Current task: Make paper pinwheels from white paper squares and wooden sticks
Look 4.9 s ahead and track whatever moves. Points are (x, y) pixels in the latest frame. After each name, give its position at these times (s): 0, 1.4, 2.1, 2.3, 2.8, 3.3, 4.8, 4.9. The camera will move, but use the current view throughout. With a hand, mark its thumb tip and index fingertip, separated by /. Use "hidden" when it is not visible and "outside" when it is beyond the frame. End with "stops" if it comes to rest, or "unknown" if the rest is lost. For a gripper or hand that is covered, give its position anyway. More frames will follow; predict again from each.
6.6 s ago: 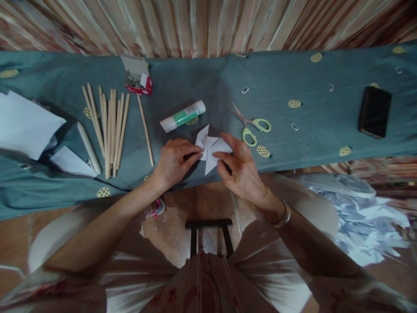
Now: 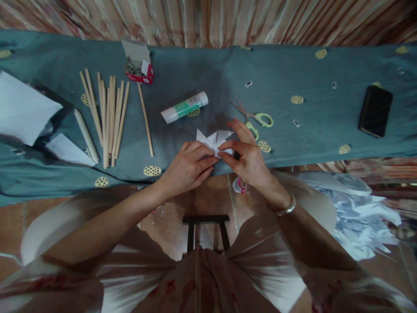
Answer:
left hand: (213, 166)/(218, 163) (200, 152)/(211, 150) (208, 146)/(210, 147) (208, 146)/(210, 146) (209, 146)/(211, 147) (210, 146)/(212, 148) (209, 145)/(211, 144) (207, 141)/(210, 141)
right hand: (220, 152)/(219, 153) (221, 157)/(212, 156) (222, 157)/(211, 153) (223, 157)/(212, 152) (224, 157)/(214, 156) (223, 157)/(210, 150) (216, 164)/(209, 152) (215, 164)/(210, 154)

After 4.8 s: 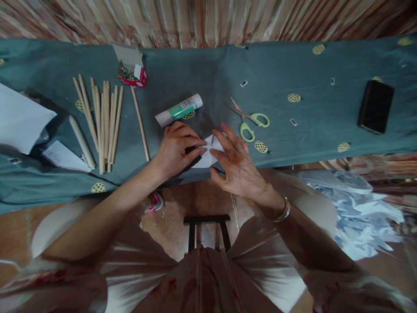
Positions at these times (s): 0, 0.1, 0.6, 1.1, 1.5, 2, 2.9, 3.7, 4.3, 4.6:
white paper pinwheel: (208, 150) (208, 149) (206, 147) (205, 145) (194, 145) (183, 139) (181, 139) (191, 133) stops
left hand: (204, 147)/(207, 146) (202, 144)/(205, 144) (190, 151)/(193, 149) (196, 149)/(195, 146) (186, 139)/(188, 144) (188, 143)/(181, 128) (186, 141)/(181, 127) (191, 138)/(180, 111) (192, 135)/(182, 106) (190, 135)/(182, 105)
right hand: (212, 167)/(204, 155) (211, 167)/(206, 156) (214, 157)/(207, 158) (210, 152)/(206, 158) (197, 158)/(191, 148) (187, 164)/(180, 139) (186, 172)/(178, 141) (194, 136)/(203, 113) (194, 135)/(203, 114) (192, 134)/(200, 117)

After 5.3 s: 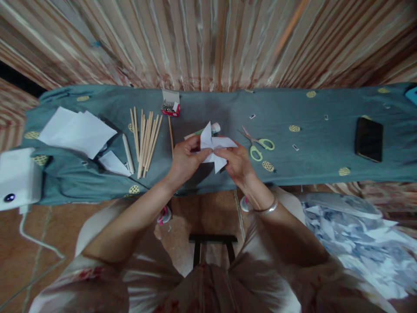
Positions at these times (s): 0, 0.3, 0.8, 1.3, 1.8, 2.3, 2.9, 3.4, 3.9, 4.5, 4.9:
white paper pinwheel: (214, 149) (214, 149) (213, 150) (205, 142) (175, 116) (144, 108) (94, 104) (106, 108) (107, 106) (110, 108) (112, 109)
left hand: (213, 151)/(213, 143) (213, 151)/(211, 142) (213, 152)/(210, 142) (204, 146)/(200, 136) (177, 118)/(169, 110) (148, 108)/(139, 108) (97, 104)/(90, 105) (108, 108)/(100, 103) (110, 109)/(101, 102) stops
right hand: (213, 150)/(217, 140) (214, 151)/(217, 141) (212, 152)/(217, 140) (227, 139)/(225, 135) (242, 130)/(243, 130) (229, 137)/(229, 136) (176, 117)/(172, 120) (168, 110)/(169, 114) (169, 107)/(171, 109) stops

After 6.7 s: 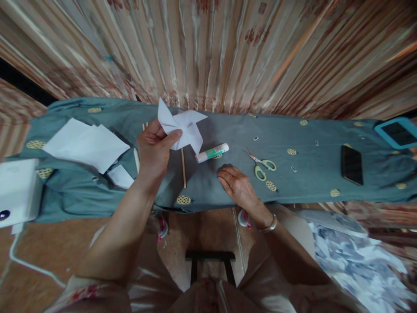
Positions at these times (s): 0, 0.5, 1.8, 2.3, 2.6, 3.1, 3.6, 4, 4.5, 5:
white paper pinwheel: (182, 129) (151, 120) (125, 124) (146, 127) (175, 134) (199, 139) (203, 138) (220, 149) stops
left hand: (186, 128)/(176, 121) (158, 120)/(146, 112) (131, 126)/(116, 117) (148, 130)/(137, 121) (177, 136)/(169, 128) (200, 142)/(194, 132) (204, 142)/(199, 133) (218, 153)/(215, 144) (217, 152)/(212, 143) (220, 149)/(214, 141)
right hand: (219, 178)/(215, 178) (223, 178)/(217, 177) (183, 126)/(179, 128) (208, 147)/(202, 147) (225, 166)/(219, 166) (218, 172)/(217, 176) (227, 171)/(223, 175) (216, 178)/(213, 181) (216, 178)/(212, 179) (215, 178)/(211, 178)

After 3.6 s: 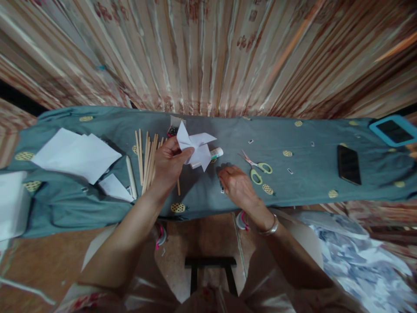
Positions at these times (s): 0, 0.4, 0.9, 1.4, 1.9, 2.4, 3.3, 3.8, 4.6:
white paper pinwheel: (195, 145) (213, 155) (211, 155) (211, 154) (212, 156) (208, 159) (229, 162) (234, 159) (233, 160)
small metal thumbtack: hidden hidden hidden hidden hidden hidden (229, 173) (234, 165) (234, 164)
left hand: (196, 149)/(191, 140) (211, 160)/(208, 151) (210, 158)/(205, 149) (212, 156)/(206, 147) (214, 160)/(208, 150) (210, 163)/(203, 151) (230, 166)/(220, 151) (236, 165)/(226, 149) (237, 165)/(227, 150)
right hand: (223, 176)/(219, 181) (212, 184)/(208, 188) (212, 184)/(208, 185) (210, 184)/(207, 184) (218, 184)/(214, 184) (224, 183)/(219, 179) (232, 177)/(232, 177) (236, 170)/(234, 166) (237, 169)/(234, 168)

